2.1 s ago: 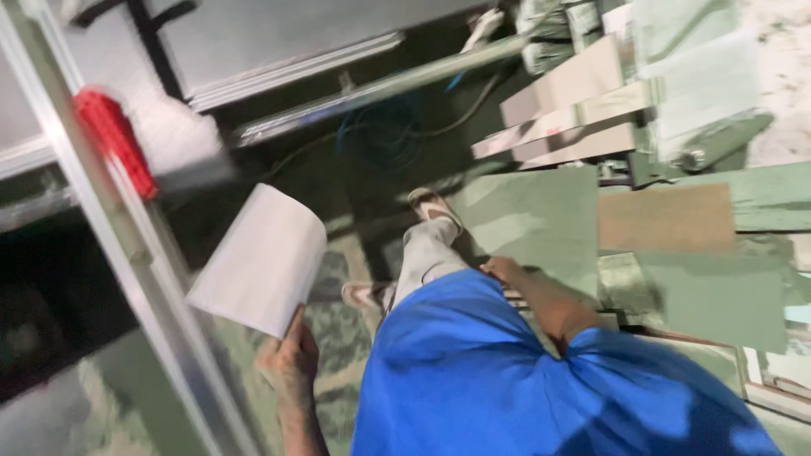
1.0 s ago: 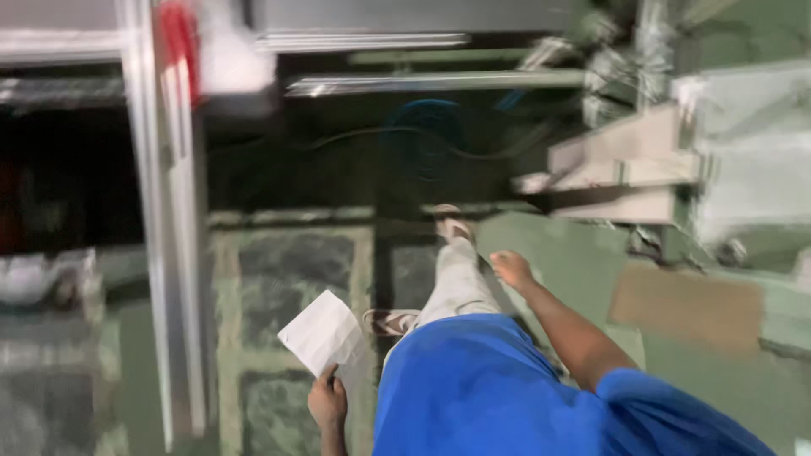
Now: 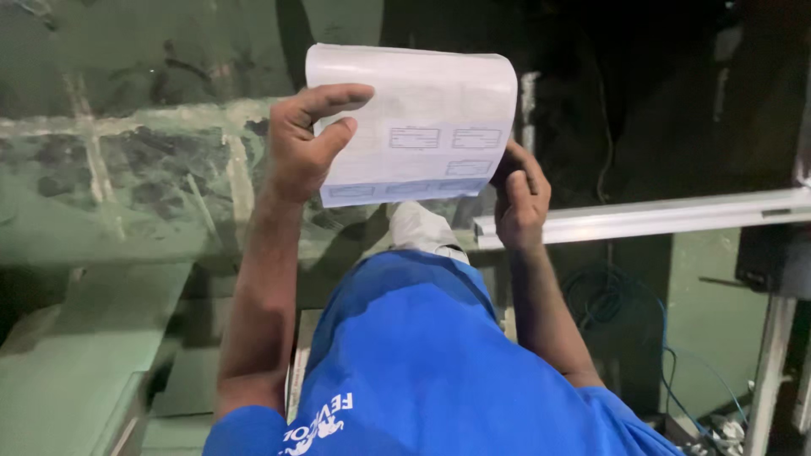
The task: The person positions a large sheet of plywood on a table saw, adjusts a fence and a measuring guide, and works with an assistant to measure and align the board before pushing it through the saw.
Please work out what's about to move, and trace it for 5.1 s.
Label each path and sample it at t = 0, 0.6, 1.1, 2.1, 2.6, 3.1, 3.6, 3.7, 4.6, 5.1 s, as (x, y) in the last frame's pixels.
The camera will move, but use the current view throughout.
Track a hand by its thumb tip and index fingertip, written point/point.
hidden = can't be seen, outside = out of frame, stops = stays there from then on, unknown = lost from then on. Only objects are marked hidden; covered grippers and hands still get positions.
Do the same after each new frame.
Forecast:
white printed label sheets: (412, 124) outside outside outside outside outside stops
left hand: (348, 120)/(363, 91) outside outside outside outside outside outside outside outside outside
right hand: (515, 173)/(506, 137) (455, 6)/outside outside outside outside outside outside outside outside outside

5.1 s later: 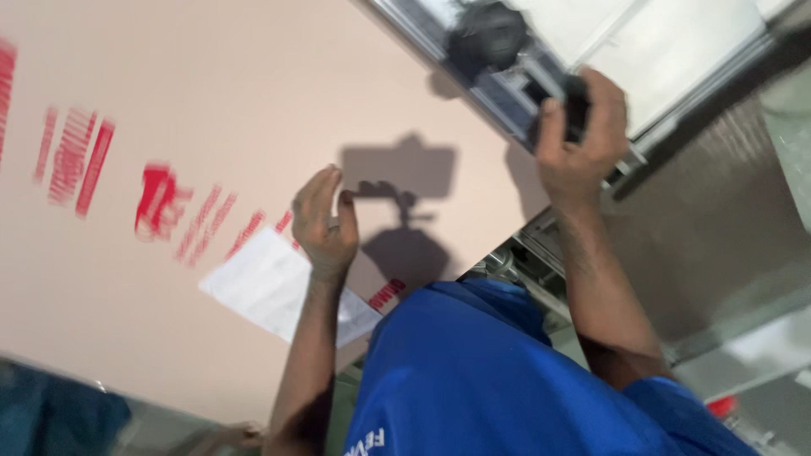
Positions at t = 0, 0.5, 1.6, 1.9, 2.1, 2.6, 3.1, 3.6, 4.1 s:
white printed label sheets: (286, 291) (286, 291) (309, 274) (314, 269) (316, 269) (325, 266) (333, 272) (338, 261) (338, 270)
sliding fence stop with black knob: (494, 41) outside (494, 74) (485, 100) (506, 62) outside outside hidden hidden
left hand: (341, 193)/(336, 174) (265, 284)/(213, 300) (247, 262)/(246, 263) (252, 258)/(247, 258) (252, 259)/(250, 260) (263, 252)/(259, 257) (311, 253)/(279, 250) (371, 255)/(305, 243) (327, 258)/(305, 254)
right hand: (562, 104)/(588, 76) (544, 58)/(590, 0) unknown

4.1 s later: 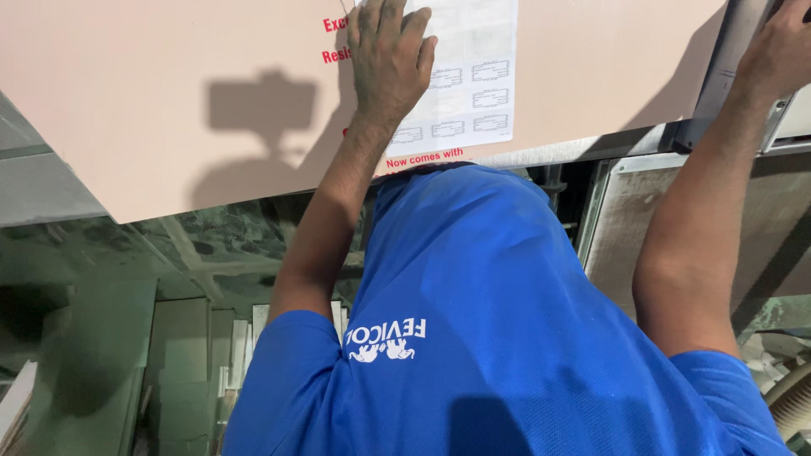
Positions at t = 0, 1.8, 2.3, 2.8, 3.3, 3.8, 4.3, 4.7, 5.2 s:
sliding fence stop with black knob: hidden hidden hidden (729, 82) (741, 8) (722, 42) (724, 60) (725, 49) (728, 64)
left hand: (433, 41)/(424, 12) (442, 34)/outside (450, 32)/outside (582, 3)/outside (693, 26)/outside (701, 46)/(744, 12) (714, 29)/(766, 33) (725, 10)/(748, 37) (732, 27)/(750, 46)

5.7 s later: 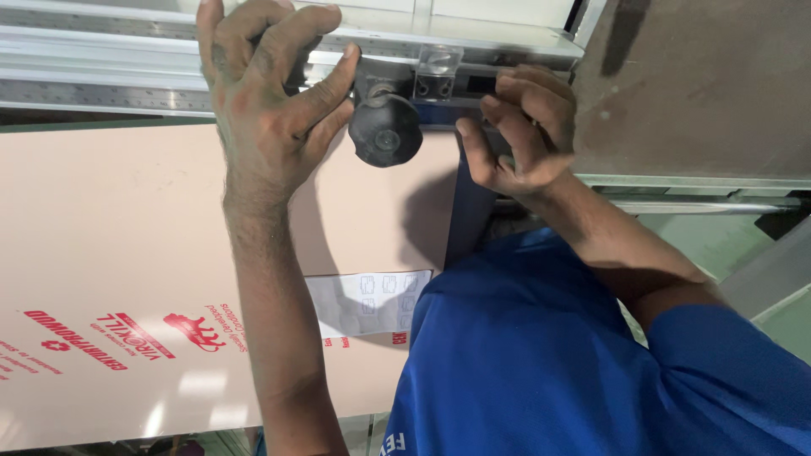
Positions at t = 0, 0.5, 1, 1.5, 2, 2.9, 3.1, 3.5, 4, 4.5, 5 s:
sliding fence stop with black knob: (387, 99) (412, 104) (416, 109) (418, 109) (422, 112) (419, 112) stops
left hand: (355, 116)/(358, 66) (377, 121)/(376, 74) (386, 115)/(380, 67) (386, 90)/(380, 68) (394, 89)/(397, 58) (396, 98)/(395, 64) (392, 101)/(392, 69) (389, 101)/(392, 68) (390, 101)/(393, 68) (395, 96)/(393, 67) (388, 98)/(392, 67)
right hand: (461, 129)/(488, 108) (464, 115)/(501, 51) (466, 109)/(501, 43) (465, 115)/(497, 51) (474, 109)/(498, 60) (471, 115)/(494, 59) (470, 121)/(494, 63) (463, 120)/(494, 60) stops

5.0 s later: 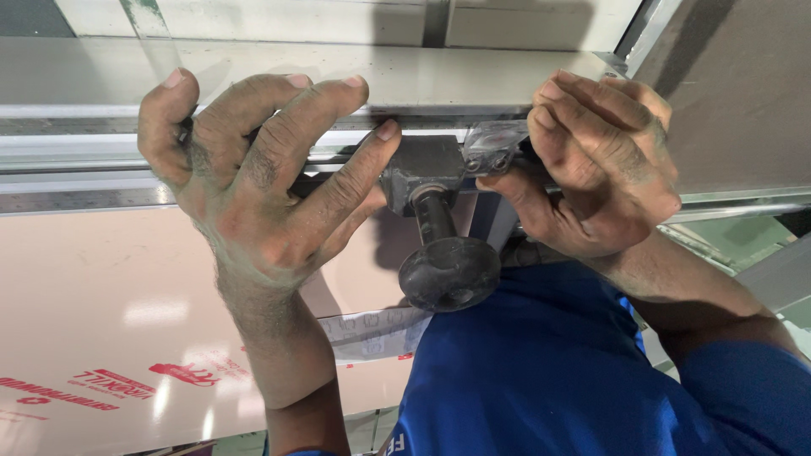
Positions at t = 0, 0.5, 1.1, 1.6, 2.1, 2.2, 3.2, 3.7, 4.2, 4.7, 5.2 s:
sliding fence stop with black knob: (430, 185) (431, 185) (426, 177) (477, 285) (437, 178) (440, 178) (441, 182) (444, 184) (458, 179) (461, 173) (472, 179)
left hand: (396, 180)/(399, 135) (402, 183)/(400, 135) (498, 408)/(453, 254) outside/(518, 244) (511, 286)/(433, 234) (524, 315)/(453, 219) (491, 345)/(472, 259) (514, 280)/(510, 256) (502, 358)/(518, 257) (538, 342)/(490, 240) (569, 323)/(479, 237)
right hand: (483, 179)/(530, 121) (493, 179)/(529, 123) (480, 175)/(527, 121) (472, 177)/(527, 118) (478, 176)/(530, 116) (480, 177)/(529, 115) (486, 175)/(524, 99) (481, 182)/(518, 104) (472, 180)/(519, 99) (481, 158)/(522, 100) (473, 157)/(518, 104)

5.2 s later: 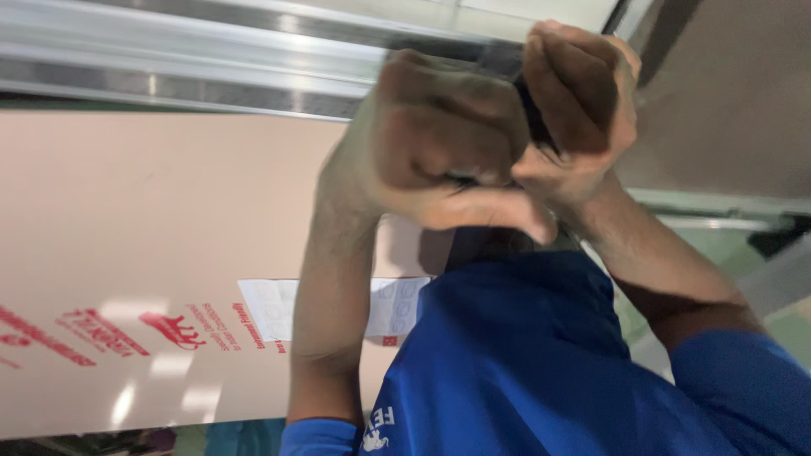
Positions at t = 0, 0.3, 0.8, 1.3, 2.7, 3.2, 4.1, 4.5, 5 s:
white printed label sheets: (378, 308) (378, 308) (378, 308) (331, 354) (444, 442) (481, 385) (430, 353) (433, 370) (429, 398)
large peach plywood sheet with red print: (165, 279) (165, 279) (165, 279) (165, 279) (165, 279) (165, 279) (240, 288) (257, 286) (240, 310)
sliding fence stop with black knob: (488, 61) (413, 103) (433, 210) (399, 307) stops
left hand: (554, 188)/(486, 135) (583, 116)/(511, 101) (463, 228)/(359, 175) (321, 308)/(263, 329) (455, 449)/outside (487, 383)/(482, 374) (399, 378)/(407, 350) (401, 402)/(405, 370) (420, 410)/(399, 399)
right hand: (482, 108)/(524, 60) (513, 112)/(555, 46) (525, 95)/(559, 24) (411, 280)/(385, 264) unknown

